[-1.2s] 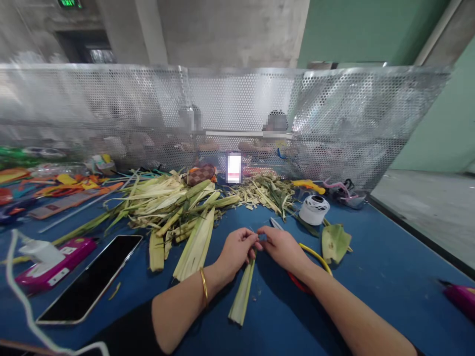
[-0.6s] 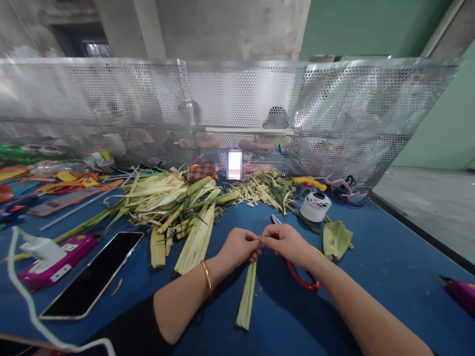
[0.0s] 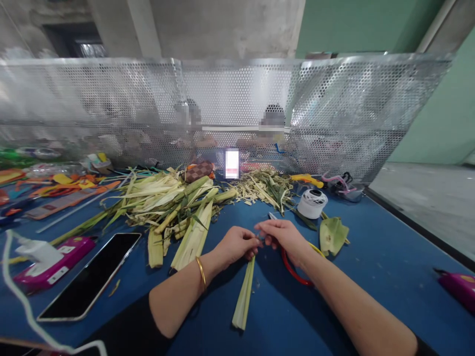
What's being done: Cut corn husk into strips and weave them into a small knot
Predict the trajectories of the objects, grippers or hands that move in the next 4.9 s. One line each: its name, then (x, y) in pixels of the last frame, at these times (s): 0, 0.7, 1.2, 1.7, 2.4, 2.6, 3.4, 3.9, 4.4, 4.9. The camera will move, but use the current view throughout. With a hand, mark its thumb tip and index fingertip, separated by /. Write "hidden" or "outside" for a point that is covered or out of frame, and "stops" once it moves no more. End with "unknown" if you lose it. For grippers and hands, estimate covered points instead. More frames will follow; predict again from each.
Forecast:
bundle of pale green corn husk strips: (246, 287) (247, 282) (248, 281) (248, 281) (249, 279) (244, 275) (235, 272) (237, 271) (239, 261) (237, 265)
left hand: (263, 243)/(261, 249) (261, 239)/(261, 242) (261, 239)/(260, 241) (262, 239)/(259, 240) (261, 242)/(258, 239) (262, 241)/(258, 238) (253, 237)/(256, 237) (256, 234)/(258, 236) (244, 230)/(245, 236) (246, 227)/(246, 234)
right hand: (260, 226)/(258, 229) (263, 241)/(266, 246) (259, 243)/(263, 247) (259, 246)/(262, 248) (266, 236)/(255, 223) (265, 237)/(253, 226) (265, 239)/(256, 230) (258, 238)/(254, 238) (267, 236)/(269, 239) (254, 227)/(257, 235)

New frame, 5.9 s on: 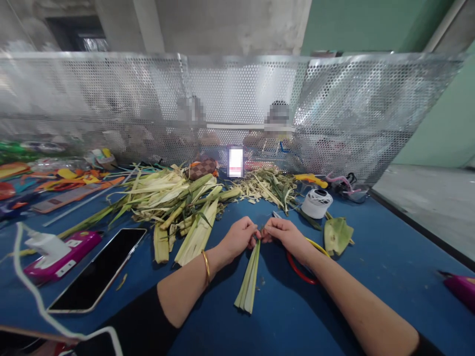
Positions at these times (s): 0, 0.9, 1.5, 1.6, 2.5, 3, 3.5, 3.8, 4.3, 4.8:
bundle of pale green corn husk strips: (252, 273) (249, 280) (239, 263) (239, 263) (239, 260) (241, 259) (250, 246) (244, 258) (239, 256) (253, 263)
left hand: (257, 225)/(257, 232) (269, 240)/(265, 243) (267, 234)/(264, 236) (266, 233)/(264, 235) (263, 236)/(263, 234) (258, 233)/(263, 230) (258, 228)/(260, 230) (259, 228)/(260, 230) (248, 227)/(248, 233) (259, 216)/(255, 225)
right hand: (261, 228)/(266, 235) (264, 227)/(265, 234) (265, 237)/(265, 239) (266, 235)/(267, 238) (264, 239)/(257, 228) (264, 237)/(260, 227) (261, 231)/(258, 229) (263, 230)/(263, 235) (264, 229)/(266, 236) (263, 224)/(266, 231)

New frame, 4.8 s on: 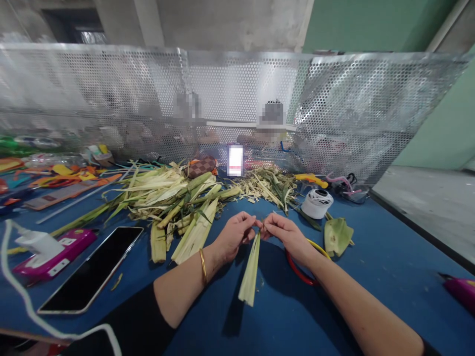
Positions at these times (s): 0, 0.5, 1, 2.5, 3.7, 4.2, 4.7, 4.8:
bundle of pale green corn husk strips: (252, 265) (255, 273) (254, 277) (256, 226) (258, 229) (255, 219) stops
left hand: (259, 217)/(254, 226) (259, 224)/(254, 231) (260, 223)/(256, 228) (258, 233)/(266, 225) (266, 230)/(262, 236) (258, 224)/(258, 228) (264, 224)/(263, 225) (266, 224)/(262, 226)
right hand: (263, 225)/(265, 232) (259, 228)/(262, 235) (255, 232)/(258, 229) (267, 223)/(260, 219) (267, 222)/(267, 226) (262, 223)/(261, 220) (260, 229)/(264, 239) (259, 231)/(262, 242)

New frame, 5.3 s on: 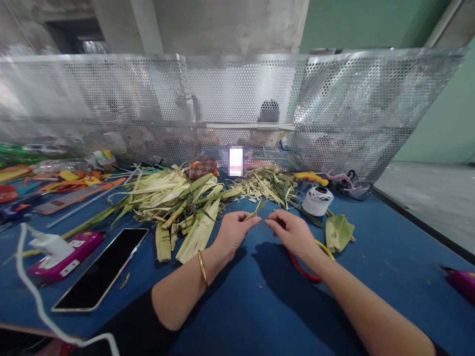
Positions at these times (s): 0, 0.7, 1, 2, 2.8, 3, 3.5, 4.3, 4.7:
bundle of pale green corn husk strips: (251, 215) (239, 207) (229, 205) (234, 209) (231, 236) (232, 239) (232, 241) (252, 241) (266, 241)
scissors with red and yellow handles: (298, 249) (291, 233) (282, 224) (283, 241) (284, 239) (277, 246) (280, 249) stops
left hand: (263, 217)/(256, 224) (251, 208)/(246, 216) (244, 203)/(241, 210) (244, 207)/(244, 212) (254, 210)/(242, 217) (256, 211)/(242, 220) (254, 210)/(246, 218) (255, 213)/(260, 213) (257, 209)/(260, 216)
right hand: (267, 222)/(270, 229) (292, 243)/(288, 232) (280, 237)/(271, 221) (291, 212)/(264, 239) (276, 239)/(278, 235) (279, 247)/(279, 241) (242, 223)/(250, 230) (257, 223)/(258, 229) (260, 224)/(270, 235)

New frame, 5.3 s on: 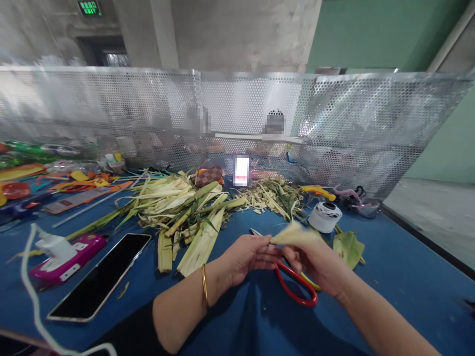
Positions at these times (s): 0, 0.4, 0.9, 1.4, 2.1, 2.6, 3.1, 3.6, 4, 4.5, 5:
bundle of pale green corn husk strips: (290, 235) (283, 226) (282, 222) (280, 222) (283, 220) (283, 219) (287, 221) (281, 227) (262, 245) (273, 243) (280, 243)
left hand: (275, 236)/(282, 245) (272, 243)/(282, 252) (284, 251)/(284, 262) (283, 249)/(284, 261) (280, 248)/(285, 258) (281, 247)/(283, 256) (282, 251)/(282, 260) (278, 247)/(290, 260) (264, 236)/(268, 241) (278, 242)/(279, 251) (278, 249)/(282, 259)
right hand: (280, 238)/(283, 248) (276, 241)/(278, 248) (279, 234)/(281, 242) (287, 227)/(283, 229) (301, 219)/(299, 223) (305, 218)/(311, 212) (285, 230)/(284, 226) (283, 237)/(276, 241) (264, 281)/(259, 282) (300, 218)/(303, 211) (301, 217)/(306, 223)

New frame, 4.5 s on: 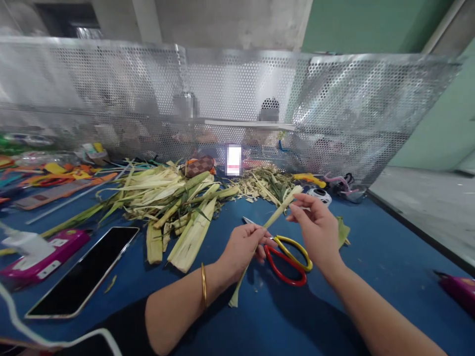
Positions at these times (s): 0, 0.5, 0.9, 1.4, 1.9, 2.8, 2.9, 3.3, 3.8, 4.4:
left hand: (268, 229)/(270, 238) (269, 236)/(272, 245) (264, 229)/(268, 236) (275, 246)/(273, 259) (273, 232)/(280, 245) (267, 230)/(277, 240) (267, 229)/(277, 241) (275, 236)/(279, 245) (260, 223)/(271, 231) (265, 229)/(275, 240)
right hand: (291, 204)/(293, 198) (292, 203)/(297, 210) (292, 208)/(290, 209) (275, 226)/(269, 225) (297, 203)/(298, 209) (279, 216)/(270, 215) (279, 215)/(270, 215) (277, 220)/(281, 225) (274, 223)/(276, 225) (277, 218)/(281, 224)

